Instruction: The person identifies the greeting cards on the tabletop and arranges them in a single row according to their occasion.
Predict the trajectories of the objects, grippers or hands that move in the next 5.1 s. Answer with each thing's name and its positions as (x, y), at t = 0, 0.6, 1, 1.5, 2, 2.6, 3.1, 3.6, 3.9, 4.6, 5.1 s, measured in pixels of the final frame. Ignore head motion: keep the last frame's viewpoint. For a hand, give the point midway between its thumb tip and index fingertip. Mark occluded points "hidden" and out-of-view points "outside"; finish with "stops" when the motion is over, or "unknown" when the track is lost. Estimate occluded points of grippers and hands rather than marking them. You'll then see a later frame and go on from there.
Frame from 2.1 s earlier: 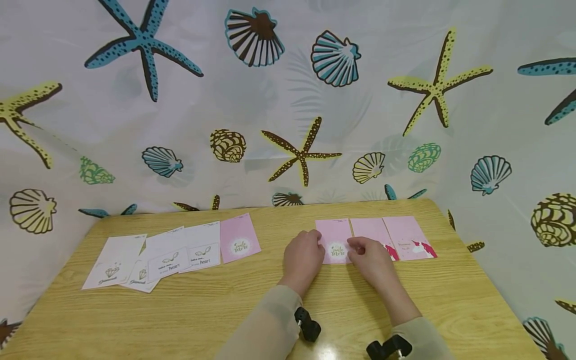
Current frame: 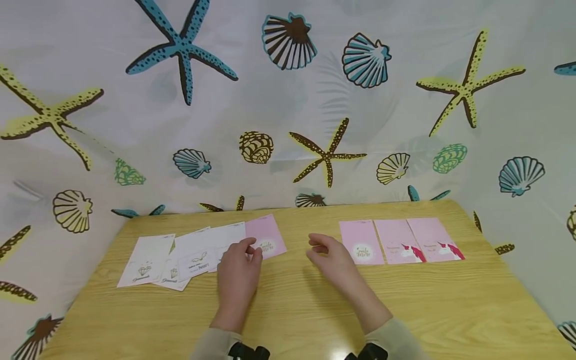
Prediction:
pink greeting card with white circle: (265, 237) (265, 237) (265, 237) (265, 237) (264, 236) (268, 236) (272, 233) (285, 233) (295, 234) (317, 238) (321, 240)
left hand: (245, 239) (239, 238) (240, 243) (240, 244) (240, 244) (240, 243) (244, 238) (257, 236) (265, 236) (286, 238) (291, 240)
right hand: (291, 237) (279, 235) (274, 234) (271, 234) (270, 233) (270, 233) (275, 232) (288, 233) (296, 235) (317, 239) (322, 242)

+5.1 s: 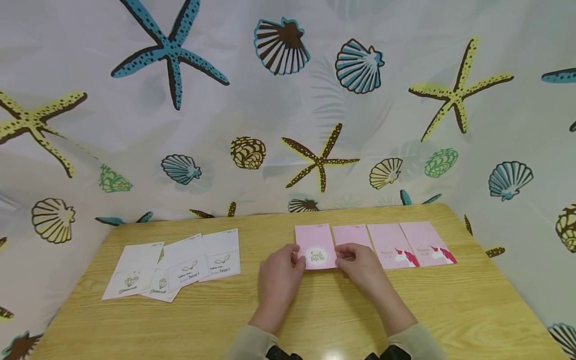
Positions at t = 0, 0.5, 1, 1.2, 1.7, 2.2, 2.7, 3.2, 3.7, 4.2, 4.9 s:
left hand: (285, 246) (286, 248) (287, 249) (287, 249) (287, 249) (288, 250) (288, 251) (284, 246) (254, 244) (213, 248) (197, 254)
right hand: (316, 248) (316, 253) (317, 253) (317, 253) (313, 254) (313, 256) (312, 256) (310, 253) (287, 247) (257, 250) (234, 251)

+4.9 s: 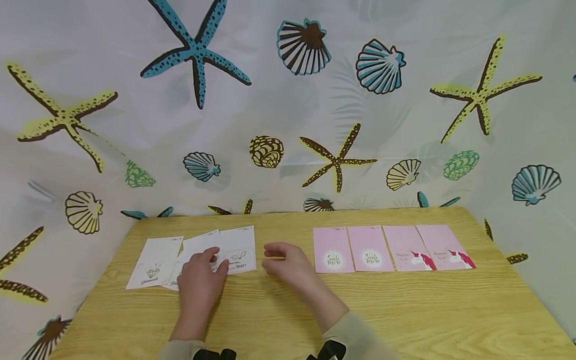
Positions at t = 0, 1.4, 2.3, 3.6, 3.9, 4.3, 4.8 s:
white greeting card with heart lettering: (236, 250) (236, 249) (234, 248) (264, 236) (276, 236) (288, 238) (293, 245)
left hand: (214, 249) (216, 254) (216, 255) (236, 241) (248, 241) (259, 242) (264, 248)
right hand: (250, 247) (243, 246) (237, 244) (266, 238) (278, 238) (290, 242) (294, 250)

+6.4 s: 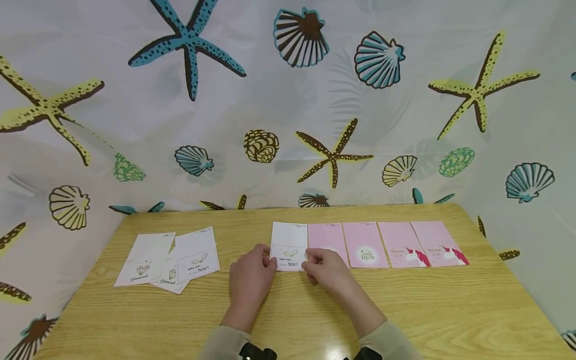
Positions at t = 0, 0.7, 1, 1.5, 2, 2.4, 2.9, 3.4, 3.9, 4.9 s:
left hand: (260, 248) (260, 248) (260, 249) (256, 242) (243, 241) (212, 241) (177, 245) (173, 250) (173, 253) (176, 257)
right hand: (287, 251) (286, 252) (286, 253) (287, 251) (280, 246) (254, 244) (229, 246) (221, 244) (217, 242) (209, 247)

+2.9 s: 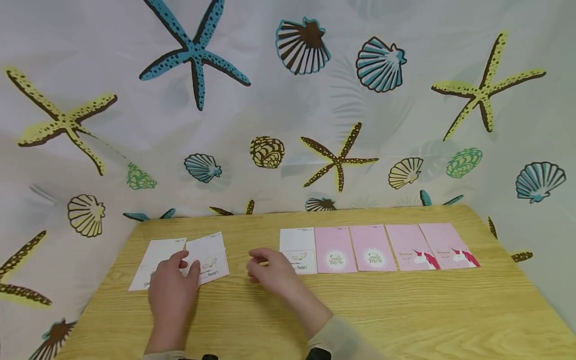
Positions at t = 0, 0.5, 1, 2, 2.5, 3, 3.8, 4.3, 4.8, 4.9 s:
white greeting card with heart lettering: (207, 257) (207, 257) (207, 257) (204, 257) (205, 258) (208, 255) (224, 245) (244, 238) (258, 241) (259, 244)
left hand: (187, 250) (183, 255) (183, 258) (186, 263) (186, 262) (186, 261) (198, 251) (217, 242) (231, 247) (232, 247)
right hand: (238, 251) (230, 249) (226, 247) (218, 252) (213, 256) (217, 255) (230, 249) (250, 245) (264, 249) (265, 249)

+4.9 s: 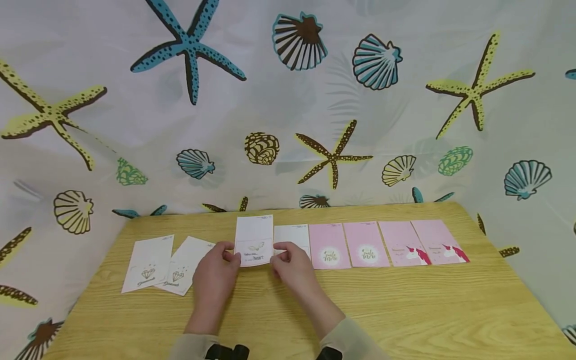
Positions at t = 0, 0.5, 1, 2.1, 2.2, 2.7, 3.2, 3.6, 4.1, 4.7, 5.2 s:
left hand: (226, 244) (225, 247) (225, 249) (222, 248) (219, 247) (183, 247) (163, 252) (159, 255) (163, 259) stops
right hand: (259, 246) (257, 250) (257, 253) (255, 252) (254, 251) (228, 254) (208, 257) (203, 257) (200, 259) (192, 264) (191, 263)

